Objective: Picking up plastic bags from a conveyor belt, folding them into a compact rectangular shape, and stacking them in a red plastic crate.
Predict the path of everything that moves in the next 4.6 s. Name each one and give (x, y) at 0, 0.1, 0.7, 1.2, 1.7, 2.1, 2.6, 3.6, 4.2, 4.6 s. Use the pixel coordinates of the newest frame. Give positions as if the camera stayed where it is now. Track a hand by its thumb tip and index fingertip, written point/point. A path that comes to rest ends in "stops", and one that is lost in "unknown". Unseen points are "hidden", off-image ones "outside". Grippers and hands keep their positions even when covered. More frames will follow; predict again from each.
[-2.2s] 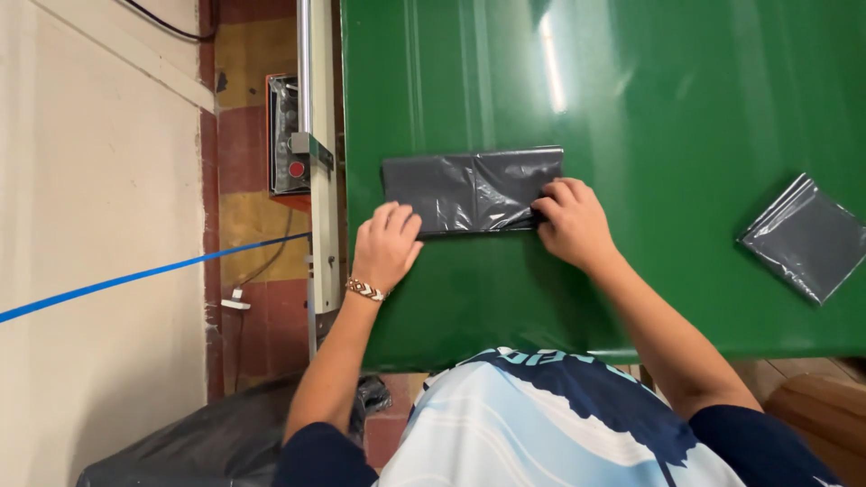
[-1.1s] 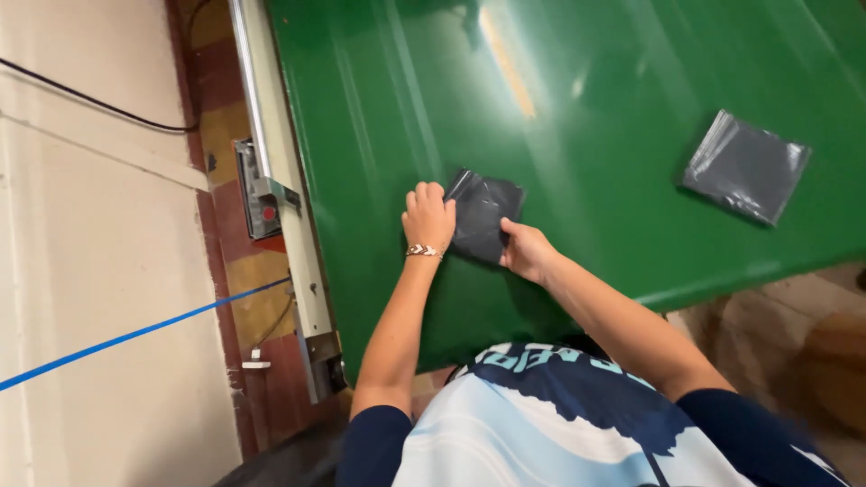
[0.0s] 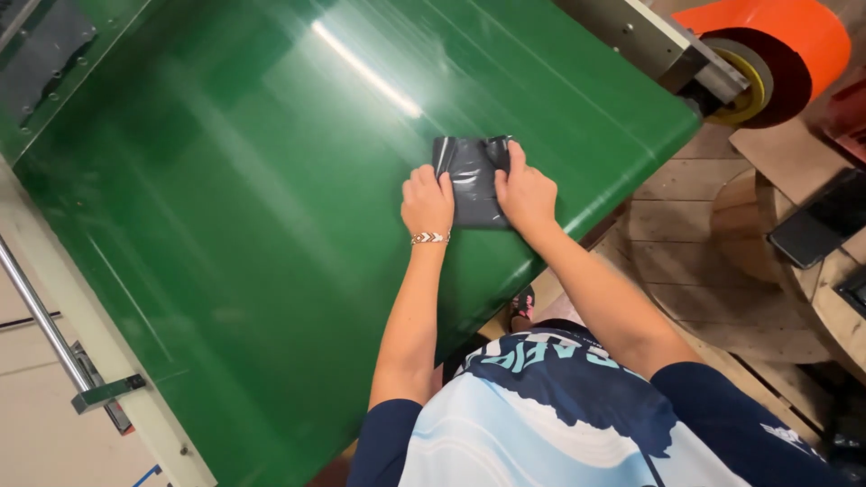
black plastic bag: (474, 181) (474, 182) (558, 264) (786, 338) outside outside stops
left hand: (447, 174)/(432, 176) (451, 174)/(427, 169) (544, 265)/(546, 254) (784, 328)/(763, 293) outside outside outside (741, 317)/(739, 295) (549, 380)/(553, 376) (452, 419)/(456, 410)
right hand: (499, 173)/(512, 143) (497, 177)/(512, 142) (575, 284)/(598, 215) (855, 369)/(854, 361) outside outside outside outside (606, 324)/(608, 327) (510, 315)/(510, 311)

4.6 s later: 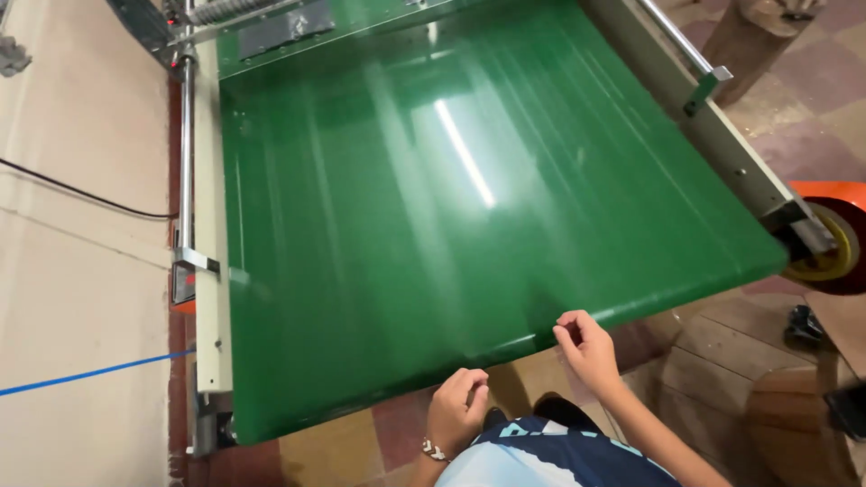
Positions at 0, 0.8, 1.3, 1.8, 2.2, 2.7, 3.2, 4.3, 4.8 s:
black plastic bag: hidden outside outside outside (571, 162) (595, 172) (607, 160) (552, 178) (559, 193)
left hand: (483, 386)/(488, 382) (536, 333)/(540, 328) (542, 318)/(547, 312) (543, 326)/(542, 317) (565, 335)/(559, 305) (553, 363)/(566, 310) (562, 323)/(554, 316) (517, 167)/(514, 170) (456, 208)/(481, 211)
right hand: (561, 330)/(561, 329) (613, 264)/(612, 252) (632, 244)/(636, 228) (632, 219)/(653, 203) (645, 248)/(682, 235) (668, 270)/(693, 277) (705, 257)/(693, 242) (570, 149)/(574, 142) (620, 213)/(618, 205)

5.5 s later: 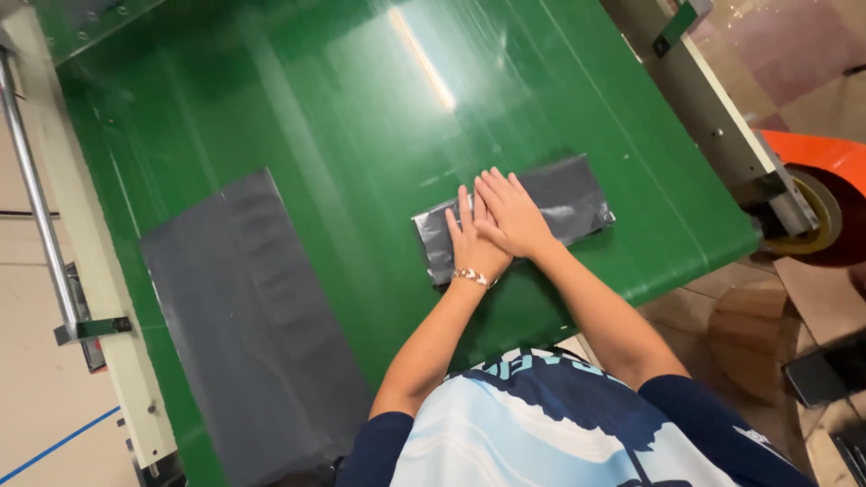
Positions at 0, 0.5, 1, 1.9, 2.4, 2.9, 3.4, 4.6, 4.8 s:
black plastic bag: (514, 219) (524, 212) (555, 238) stops
black plastic bag: (254, 331) (254, 331) (254, 331) (254, 331) (250, 331) (271, 249) (269, 244) (257, 297) (247, 295)
left hand: (516, 227)/(492, 191) (486, 279)/(474, 275) (517, 226)/(506, 227) (367, 453)/(313, 433) (228, 428)/(248, 415) (149, 278)/(169, 274) (158, 268)/(142, 266) (232, 328)/(188, 298) (214, 359)/(188, 332)
right hand: (472, 225)/(476, 180) (505, 277)/(489, 233) (573, 254)/(563, 247) (397, 423)/(357, 435) (353, 406)/(342, 407) (270, 185)/(282, 185) (273, 182)/(276, 156) (251, 305)/(242, 259) (265, 293)/(251, 253)

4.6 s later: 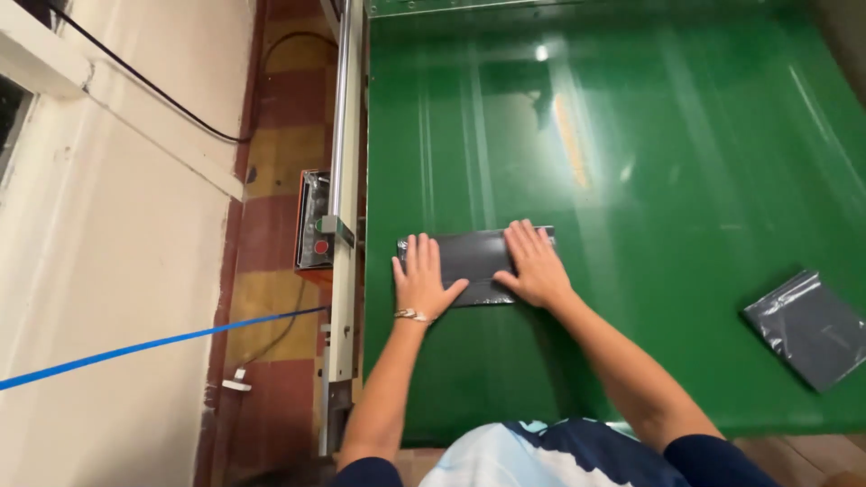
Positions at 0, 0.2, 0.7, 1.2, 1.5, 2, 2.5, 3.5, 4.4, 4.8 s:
black plastic bag: (476, 266) (471, 261) (504, 315) (516, 299) (597, 313) (823, 323) (804, 322) outside outside outside
left hand: (468, 283)/(436, 239) (438, 305)/(423, 269) (475, 291)/(484, 320) (492, 289)/(477, 283) (575, 320)/(574, 316) (800, 291)/(788, 279) (793, 297)/(773, 273) outside outside outside
right hand: (493, 269)/(507, 224) (511, 264)/(522, 223) (520, 358)/(509, 354) (530, 314)/(525, 311) (618, 335)/(624, 313) outside (865, 352)/outside outside outside outside

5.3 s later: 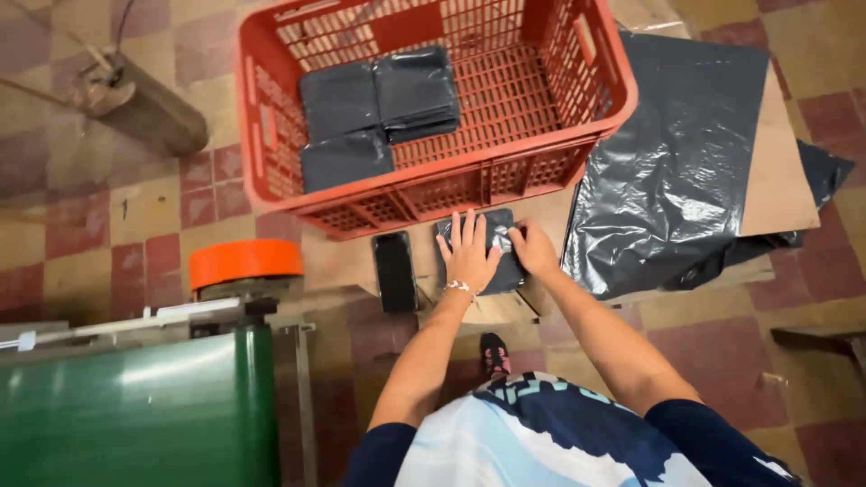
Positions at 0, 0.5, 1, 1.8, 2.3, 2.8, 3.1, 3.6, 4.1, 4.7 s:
stack of folded black bags: (482, 253) (481, 261) (489, 271) (423, 91) (426, 148) (420, 141) (420, 141) hidden hidden hidden
black plastic bag: (482, 250) (481, 258) (491, 268) (420, 78) (425, 146) (420, 140) (420, 140) hidden hidden hidden
left hand: (497, 253)/(481, 218) (464, 261)/(441, 257) (481, 262)/(444, 255) (354, 292)/(370, 293) unknown
right hand: (510, 226)/(516, 227) (489, 248)/(515, 242) (485, 269)/(507, 254) (431, 74)/(447, 64) (431, 141)/(446, 132) (446, 148)/(481, 136) (394, 78)/(396, 56) outside/(269, 481) (233, 423)/(235, 390) (212, 444)/(212, 406)

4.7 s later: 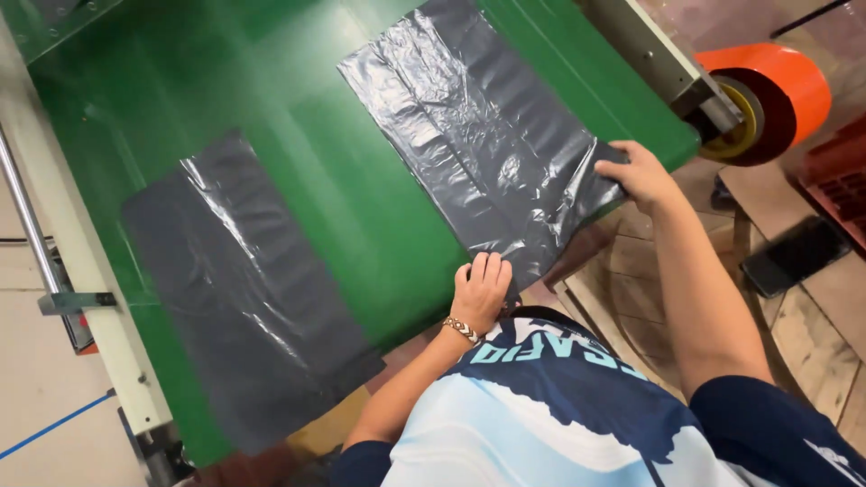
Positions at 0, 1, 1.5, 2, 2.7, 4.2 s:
black plastic bag: (480, 142) (470, 108) (466, 110) (478, 114) (487, 125) (489, 154)
left hand: (516, 295)/(505, 262) (382, 117)/(370, 121) (426, 131)/(441, 133) (369, 175)/(410, 157) (497, 171)/(455, 136) (368, 313)/(355, 307)
right hand: (589, 166)/(605, 146) (482, 48)/(492, 51) (469, 60)/(472, 58) (554, 123)/(553, 117) (467, 152)/(468, 108) (450, 277)/(428, 264)

